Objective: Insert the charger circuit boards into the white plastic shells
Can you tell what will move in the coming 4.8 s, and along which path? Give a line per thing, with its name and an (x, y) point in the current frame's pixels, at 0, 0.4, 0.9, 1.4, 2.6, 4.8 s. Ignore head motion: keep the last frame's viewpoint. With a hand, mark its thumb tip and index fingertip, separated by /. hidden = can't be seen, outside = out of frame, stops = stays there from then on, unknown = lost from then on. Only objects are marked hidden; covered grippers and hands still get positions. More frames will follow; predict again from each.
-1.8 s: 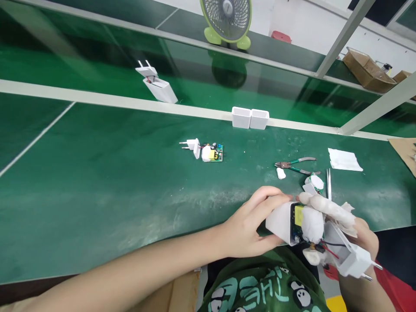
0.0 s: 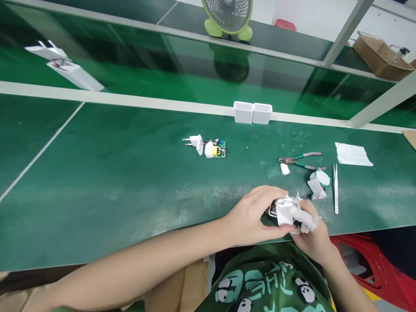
white plastic charger shell: (278, 211) (277, 210) (308, 223) (286, 210) (301, 227) (309, 104)
charger circuit board with plug cap: (284, 211) (282, 211) (334, 232) (295, 212) (292, 226) (313, 94)
left hand: (294, 231)/(289, 202) (293, 224)/(286, 202) (279, 224)/(275, 184) (274, 223)/(275, 193) (296, 257)/(289, 200) (255, 116)/(241, 113)
right hand: (290, 220)/(285, 213) (291, 221)/(284, 214) (306, 237)/(303, 218) (301, 238)/(292, 222) (308, 235)/(316, 211) (320, 139)/(315, 126)

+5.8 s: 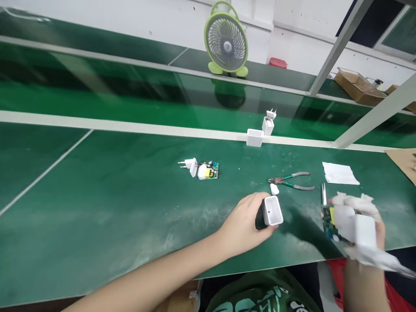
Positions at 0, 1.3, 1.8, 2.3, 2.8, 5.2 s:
white plastic charger shell: (271, 211) (274, 239) (273, 239) (274, 246) (273, 229) (282, 236)
charger circuit board with plug cap: hidden (302, 244) (299, 243) (294, 264) (279, 228) (281, 207)
left hand: (271, 224)/(274, 202) (274, 249)/(289, 221) (274, 250)/(290, 220) (275, 272)/(294, 217) (272, 220)/(277, 215) (280, 273)/(283, 222)

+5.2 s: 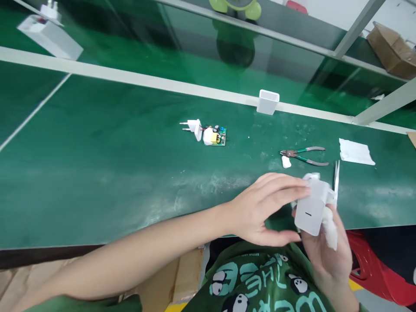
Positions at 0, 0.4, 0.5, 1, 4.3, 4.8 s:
white plastic charger shell: (311, 209) (308, 208) (303, 206) (302, 214) (297, 199) (298, 200)
charger circuit board with plug cap: (312, 178) (304, 194) (303, 197) (295, 214) (288, 204) (289, 205)
metal tweezers: (336, 184) (336, 184) (336, 184) (336, 184) hidden (337, 246)
left hand: (300, 242)/(309, 194) (299, 231)/(310, 191) (303, 244)/(305, 192) (306, 245)/(304, 197) (302, 237)/(291, 194) (303, 239)/(290, 196)

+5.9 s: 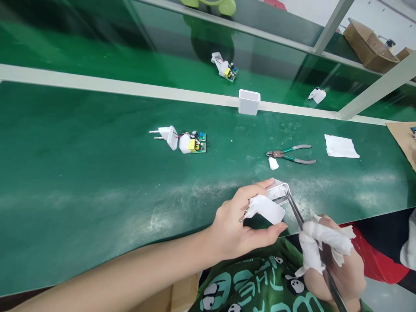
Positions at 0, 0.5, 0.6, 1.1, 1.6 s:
white plastic charger shell: (277, 192) (275, 189) (275, 191) (276, 195) (283, 204)
charger circuit board with plug cap: (269, 204) (267, 199) (267, 200) (268, 204) (272, 213)
metal tweezers: (312, 245) (311, 244) (310, 244) (310, 245) (340, 217)
left hand: (286, 229)/(271, 196) (282, 222)/(265, 193) (282, 223)/(265, 194) (284, 228)/(267, 196) (279, 254)/(267, 212)

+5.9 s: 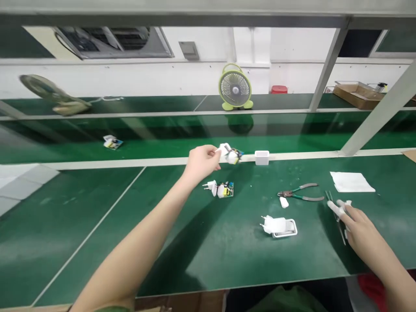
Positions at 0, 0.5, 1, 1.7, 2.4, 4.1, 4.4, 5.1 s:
white plastic charger shell: (285, 228) (288, 221) (299, 144) (281, 144) stops
charger circuit board with plug cap: (276, 226) (278, 216) (301, 136) (283, 137) stops
white plastic charger shell: (262, 158) (262, 158) (262, 158) (236, 181) (243, 197) (266, 238) stops
charger circuit board with plug cap: (231, 155) (270, 197) (270, 197) (269, 205) (282, 207) hidden hidden (270, 224)
metal tweezers: (337, 218) (333, 232) stops
left hand: (227, 150)/(223, 156) (248, 181)/(246, 176) (263, 162)/(255, 150) (249, 181)/(232, 170) (256, 205)/(241, 188) (267, 211)/(278, 240) (266, 210)/(277, 240) (266, 212)/(275, 247)
right hand: (352, 225)/(333, 209) (295, 223)/(289, 217) (301, 140)/(296, 143) (270, 197)/(270, 201) (293, 211)/(293, 182) unknown

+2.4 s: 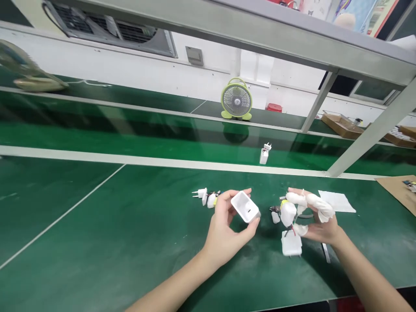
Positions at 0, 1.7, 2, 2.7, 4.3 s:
white plastic charger shell: (245, 207) (261, 253) (260, 252) (260, 254) (256, 262)
charger circuit board with plug cap: (289, 219) hidden hidden (275, 236) (264, 253)
left hand: (254, 217)/(241, 198) (262, 225)/(272, 256) (261, 224)/(271, 257) (261, 226)/(269, 264) (268, 223)/(272, 253)

